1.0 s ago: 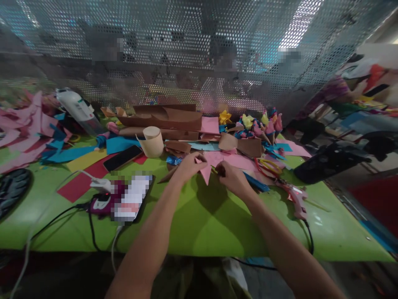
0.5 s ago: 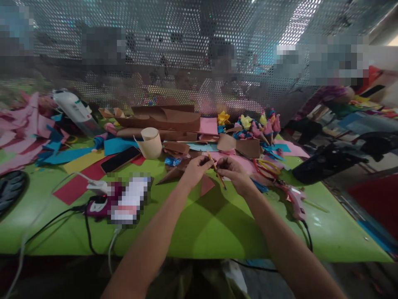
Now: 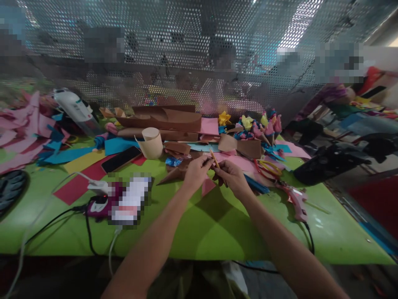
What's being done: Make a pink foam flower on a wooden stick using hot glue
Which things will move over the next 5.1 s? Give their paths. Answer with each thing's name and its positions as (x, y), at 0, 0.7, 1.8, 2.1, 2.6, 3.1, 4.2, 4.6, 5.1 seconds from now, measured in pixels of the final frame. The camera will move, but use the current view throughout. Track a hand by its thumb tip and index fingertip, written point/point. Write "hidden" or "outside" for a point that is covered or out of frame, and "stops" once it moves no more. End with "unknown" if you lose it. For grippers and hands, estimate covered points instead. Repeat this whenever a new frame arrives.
thin yellow wooden stick: (217, 165) (218, 163) (223, 160) (226, 156) (226, 156) (217, 163) (214, 162) stops
left hand: (214, 160)/(214, 166) (214, 161)/(215, 166) (213, 157)/(214, 162) (281, 290)/(276, 286) (222, 164)/(223, 167) (211, 157)/(213, 159) (207, 159)/(210, 164) (207, 159)/(210, 163) (209, 157)/(212, 160)
right hand: (213, 168)/(216, 170) (215, 168)/(217, 169) (221, 163)/(218, 166) (224, 159)/(221, 162) (225, 160)/(221, 163) (216, 166)/(213, 170) (214, 167)/(212, 173) (214, 167)/(213, 175) (215, 166)/(211, 170)

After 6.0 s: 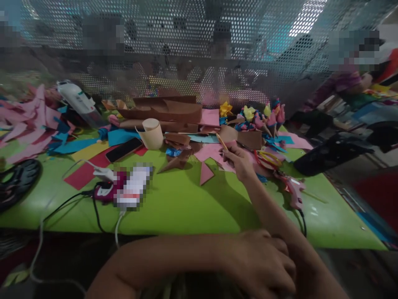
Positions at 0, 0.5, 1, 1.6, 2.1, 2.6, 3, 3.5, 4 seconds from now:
thin yellow wooden stick: (223, 145) (223, 146) (221, 145) (218, 153) (222, 151) (219, 149) (219, 148) (217, 150) (211, 151)
pink foam triangle: (206, 173) (207, 175) (207, 177) (209, 168) (208, 182) (210, 160) (210, 157) (208, 159) (201, 157)
left hand: (278, 298)/outside (216, 187)/(223, 184) (202, 173)/(203, 166) (203, 161)/(196, 159) (208, 176)/(209, 175) (206, 163)/(205, 164) (212, 159)/(210, 157) (210, 161)/(208, 157) (205, 160)/(201, 158)
right hand: (223, 151)/(221, 152) (221, 152)/(221, 155) (220, 152)/(220, 156) (212, 160)/(214, 160) (216, 157)/(220, 159) (216, 158)/(218, 160) (217, 153)/(219, 159) (215, 158)/(211, 156) (215, 157)/(213, 154)

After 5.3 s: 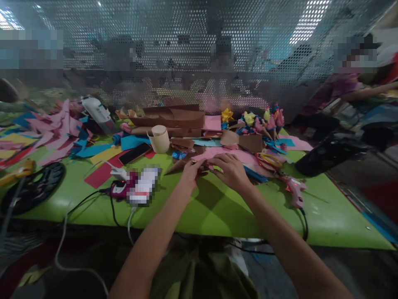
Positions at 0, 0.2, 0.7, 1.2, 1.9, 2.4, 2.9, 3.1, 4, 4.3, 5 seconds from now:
thin yellow wooden stick: hidden hidden (206, 187) (213, 187) (223, 188) (223, 191) hidden hidden hidden hidden hidden
pink foam triangle: (208, 163) (206, 169) (214, 186) (217, 185) (219, 187) stops
left hand: (207, 160)/(204, 161) (212, 168)/(208, 169) (205, 193)/(207, 185) (213, 197)/(216, 191) (215, 193)/(216, 191) (218, 192)/(217, 192) (216, 193)/(217, 191) (212, 195)/(219, 189) (216, 193)/(221, 193) (216, 192)/(220, 192) (213, 190)/(219, 189)
right hand: (212, 169)/(207, 164) (216, 178)/(209, 173) (224, 194)/(217, 194) (225, 196)/(221, 194) (226, 192)/(223, 188) (230, 194)/(224, 193) (227, 195)/(222, 194) (229, 194)/(224, 195) (226, 194)/(224, 195) (228, 197)/(224, 197) (228, 193)/(225, 195)

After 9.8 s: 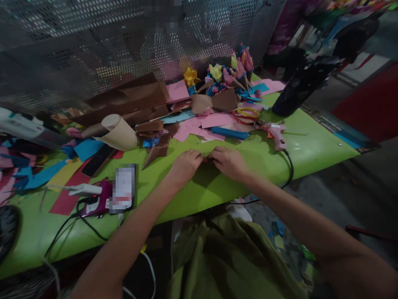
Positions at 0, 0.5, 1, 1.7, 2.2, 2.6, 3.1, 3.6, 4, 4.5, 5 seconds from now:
thin yellow wooden stick: (206, 156) (204, 146) (202, 133) (203, 123) (200, 125) (200, 125) (200, 124) (199, 123) (200, 124) (203, 124) (203, 127)
pink foam triangle: hidden hidden (200, 140) (200, 134) (197, 133) (197, 133) (196, 134) (194, 133) (195, 133) (198, 135) (197, 137)
left hand: (200, 161)/(202, 160) (200, 159)/(202, 156) (201, 144)/(201, 146) (202, 131)/(203, 141) (203, 136)/(201, 141) (202, 136)/(203, 132) (200, 134)/(201, 142) (195, 138)/(196, 141) (196, 138)/(197, 140) (202, 139)/(200, 140) (201, 139)/(200, 141)
right hand: (214, 158)/(209, 161) (210, 157)/(208, 157) (201, 138)/(205, 137) (198, 131)/(196, 132) (195, 134)/(195, 135) (194, 133)/(194, 136) (196, 132)/(195, 132) (192, 131)/(193, 132) (193, 133)/(194, 128) (196, 136)/(198, 130) (195, 137)/(198, 132)

